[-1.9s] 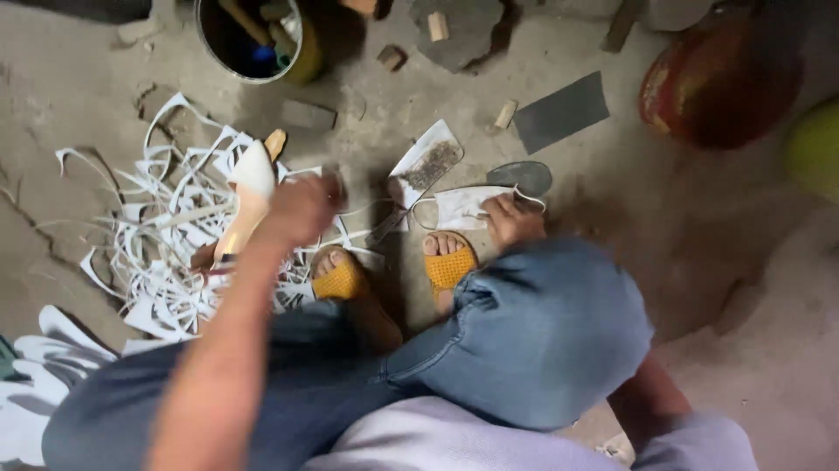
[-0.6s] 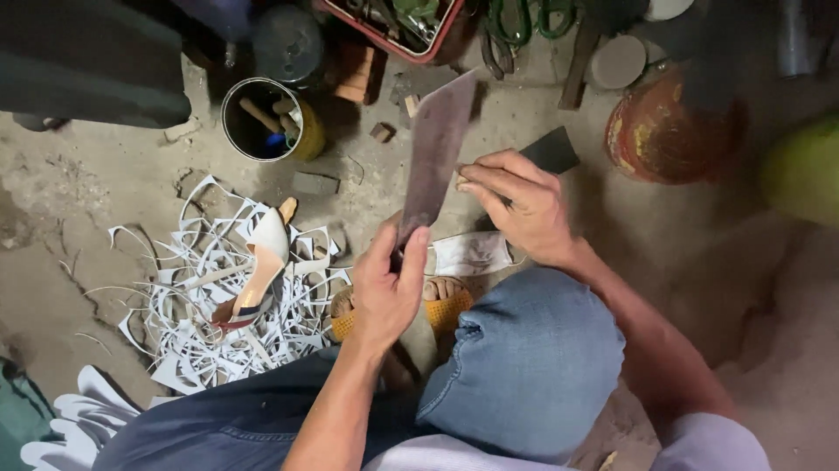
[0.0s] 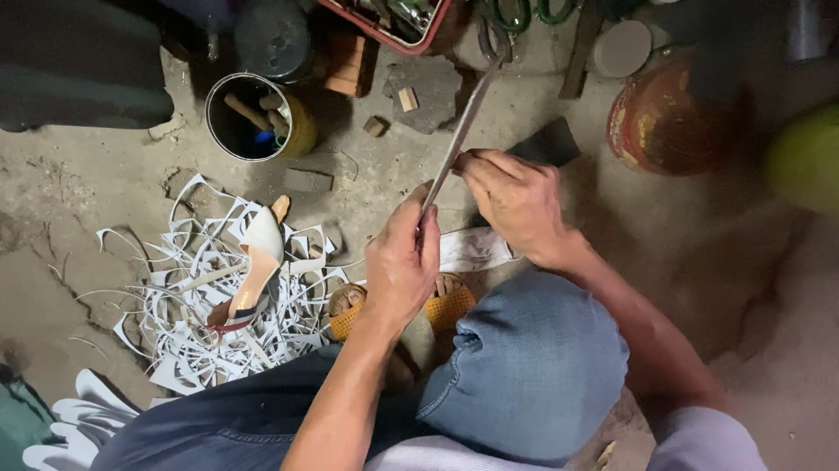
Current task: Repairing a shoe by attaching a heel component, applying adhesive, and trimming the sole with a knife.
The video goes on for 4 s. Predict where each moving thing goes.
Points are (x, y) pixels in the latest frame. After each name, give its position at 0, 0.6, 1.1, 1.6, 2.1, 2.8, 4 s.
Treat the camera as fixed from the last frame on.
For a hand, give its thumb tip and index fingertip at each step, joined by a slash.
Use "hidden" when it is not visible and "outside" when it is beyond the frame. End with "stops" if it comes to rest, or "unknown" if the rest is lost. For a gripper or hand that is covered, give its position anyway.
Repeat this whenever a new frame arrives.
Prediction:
metal cleaver: (460, 131) (455, 97) (447, 98) (447, 93) stops
left hand: (429, 210)/(435, 204) (427, 166)/(426, 133) (420, 157)/(422, 135) (422, 156)/(422, 142) (422, 155)/(422, 132) (424, 157)/(421, 155) (423, 159)/(418, 153)
right hand: (467, 162)/(464, 173) (457, 136)/(460, 138) (448, 131)/(453, 139) (448, 128)/(453, 138) (448, 125)/(450, 125) (449, 126)/(453, 131) (451, 130)/(458, 117)

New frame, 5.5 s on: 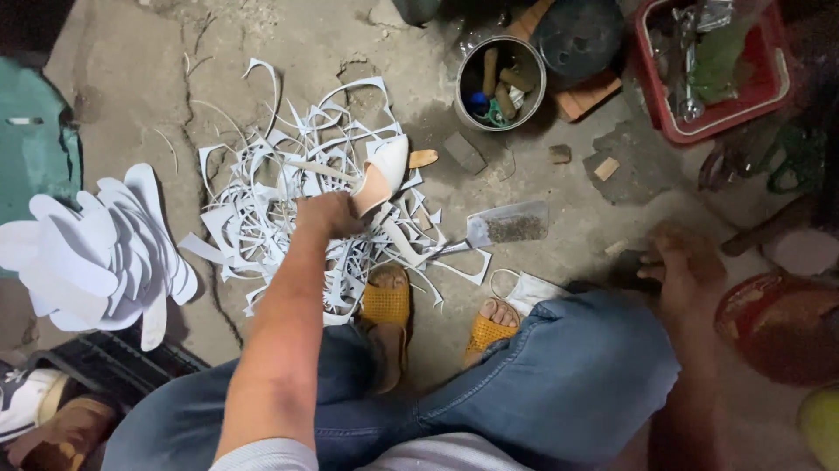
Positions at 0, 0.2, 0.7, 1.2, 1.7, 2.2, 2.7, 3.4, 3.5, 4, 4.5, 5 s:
white pointed heeled shoe: (376, 181) (368, 165) (303, 74) (205, 175) (247, 140) (319, 71) (377, 103) (232, 186) (225, 174) (327, 117) (427, 120) (392, 89)
small wooden block: hidden hidden (604, 207) (472, 289) (434, 304) (453, 298) (463, 322) (484, 297) (478, 297) (482, 285) (467, 241) (456, 207)
left hand: (359, 231)/(347, 222) (347, 221)/(356, 194) (306, 223)/(343, 174) (341, 314)/(388, 203) (324, 335)/(370, 197) (316, 339)/(376, 209) (331, 329)/(384, 230) (391, 306)/(404, 192) (389, 304)/(398, 190) (376, 299)/(416, 188) (448, 305)/(446, 220) (362, 234)/(377, 181)
right hand: (665, 245)/(667, 231) (668, 212)/(668, 192) (605, 236)/(596, 183) (513, 312)/(524, 288) (458, 313)/(477, 306) (474, 307)/(496, 299) (479, 322)/(489, 305) (440, 318)/(508, 276) (442, 319)/(500, 281) (491, 294)/(494, 262) (515, 172)/(491, 168) (487, 194)/(461, 184)

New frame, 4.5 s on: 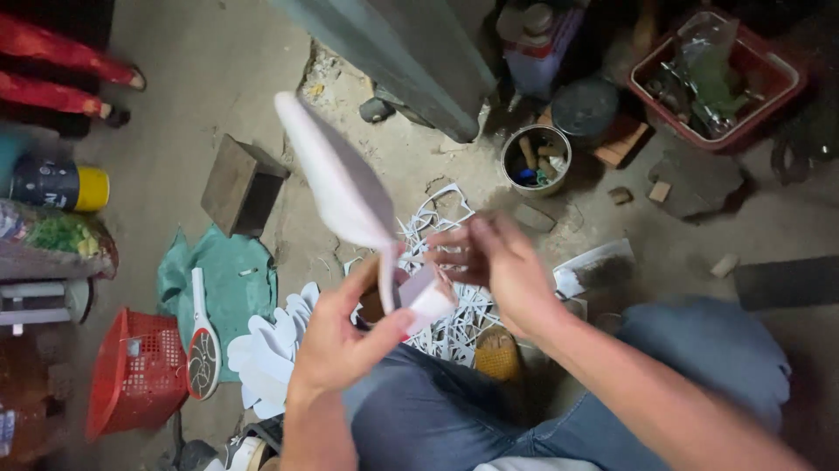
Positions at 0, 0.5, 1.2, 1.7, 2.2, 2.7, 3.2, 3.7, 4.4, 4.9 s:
white pointed heeled shoe: (354, 203) (352, 194) (338, 183) (338, 181) (317, 178) (408, 178) (340, 178) (266, 337) (262, 371) (301, 322)
small wooden block: (425, 269) (428, 252) (420, 286) (413, 284) (409, 285) (421, 263) (430, 245) (420, 309) (473, 266) (449, 288)
left hand: (416, 315)/(409, 259) (368, 282)/(379, 249) (353, 293)/(370, 239) (359, 293)/(370, 245) (359, 300)/(364, 238) (395, 285)/(372, 269) (375, 287)/(372, 233) (399, 340)/(382, 290) (393, 332)/(367, 296) (418, 326)/(400, 280)
right hand: (483, 220)/(466, 223) (444, 238)/(431, 237) (438, 285)/(429, 279) (434, 287)/(425, 276) (424, 296)/(413, 281) (456, 245)/(451, 246) (452, 246)/(448, 241) (445, 307)/(412, 313) (489, 274)/(479, 252) (461, 310)/(459, 289)

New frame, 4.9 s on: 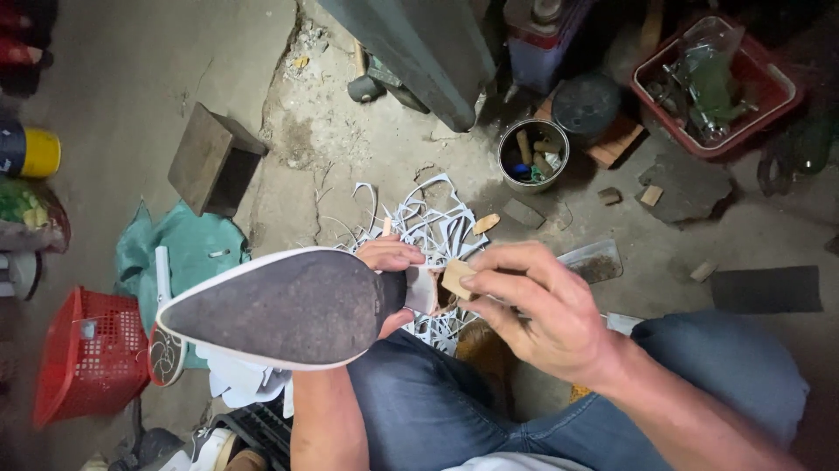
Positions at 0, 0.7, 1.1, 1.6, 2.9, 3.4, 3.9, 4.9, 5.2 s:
white pointed heeled shoe: (295, 306) (296, 296) (284, 290) (292, 273) (331, 255) (473, 198) (462, 182) (338, 243) (339, 248)
small wooden block: (459, 277) (452, 291) (450, 289) (452, 284) (478, 292) hidden hidden (466, 293) (464, 297)
left hand: (419, 315)/(404, 266) (415, 317)/(408, 265) (418, 320)/(407, 261) (422, 321)/(411, 261) (438, 325)/(438, 268) (460, 284)/(445, 231) (470, 291)/(437, 216) (446, 304)/(446, 243) (443, 309)/(448, 251)
right hand: (469, 301)/(472, 279) (455, 320)/(458, 290) (461, 309)/(456, 283) (470, 303)/(458, 298) (489, 291)/(445, 238) (498, 221)/(466, 239) (475, 248)/(463, 239) (459, 315)/(466, 287) (459, 320)/(463, 295)

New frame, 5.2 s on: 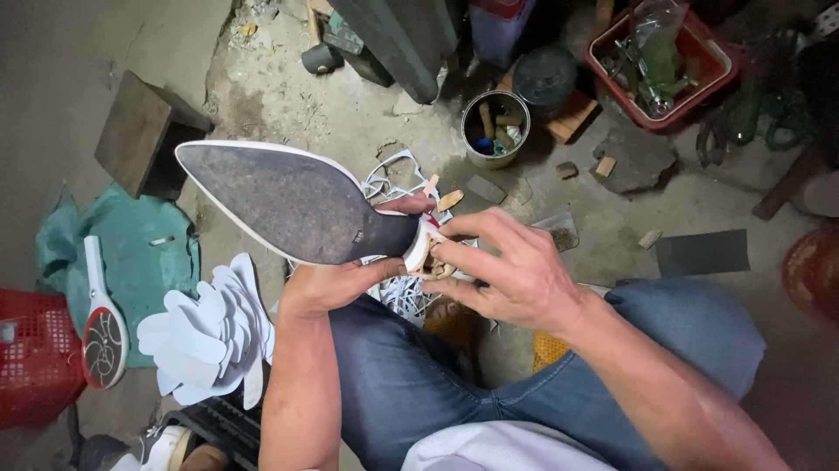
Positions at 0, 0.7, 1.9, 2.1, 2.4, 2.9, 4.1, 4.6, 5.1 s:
white pointed heeled shoe: (302, 209) (311, 200) (241, 214) (242, 218) (266, 199) (279, 193) (357, 135) (382, 137) (379, 150)
small wooden block: (437, 258) (441, 259) (395, 246) (406, 241) (427, 214) (438, 203) hidden hidden hidden
thin wooden wedge: hidden hidden hidden (647, 161) (512, 183) (443, 189) (489, 167) hidden hidden
left hand: (414, 273)/(419, 213) (416, 277)/(423, 225) (376, 271)/(383, 207) (383, 266)/(382, 214) (410, 246)/(403, 186) (418, 232)/(408, 171) (407, 232)/(396, 178) (400, 232)/(379, 169) (395, 242)/(375, 179)
right hand: (432, 282)/(436, 255) (436, 287)/(448, 259) (667, 189)/(667, 177) (644, 172)/(653, 160) (523, 202)/(536, 163) (461, 211)/(463, 181) (484, 176)/(466, 153) (457, 203)/(446, 182) (458, 217)/(449, 190)

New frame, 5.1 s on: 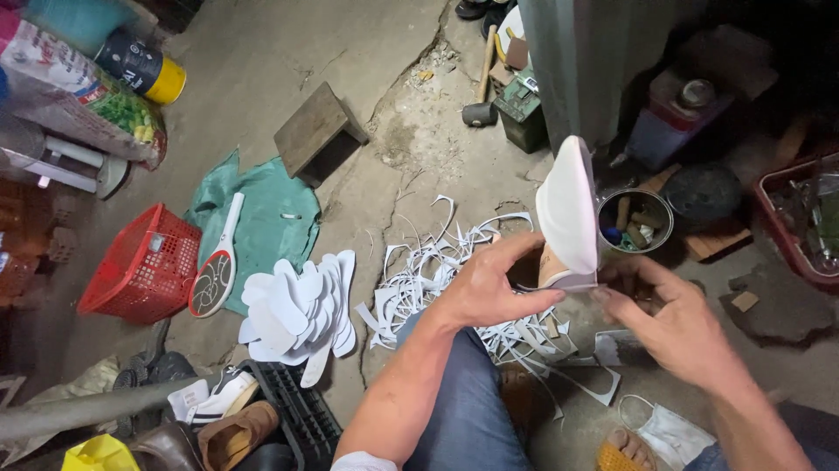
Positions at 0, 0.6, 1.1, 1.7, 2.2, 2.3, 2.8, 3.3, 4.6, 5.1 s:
white pointed heeled shoe: (569, 220) (568, 218) (581, 221) (590, 227) (579, 229) (578, 231) (532, 206) (499, 189) (481, 211) (472, 206)
thin wooden wedge: hidden hidden hidden hidden hidden hidden hidden (637, 277) (575, 338) (585, 336)
left hand: (549, 299)/(553, 241) (543, 323)/(562, 262) (543, 318)/(557, 264) (539, 322)/(554, 272) (540, 316)/(552, 264) (540, 317)/(554, 265) (544, 314)/(532, 285) (494, 323)/(552, 269) (502, 326)/(540, 266) (504, 329)/(548, 272)
right hand: (602, 301)/(597, 274) (605, 325)/(605, 314) (622, 319)/(611, 299) (616, 324)/(611, 306) (611, 324)/(606, 307) (604, 326)/(598, 309) (593, 304)/(591, 303) (634, 282)/(622, 253) (600, 351)/(588, 334) (597, 343)/(593, 330)

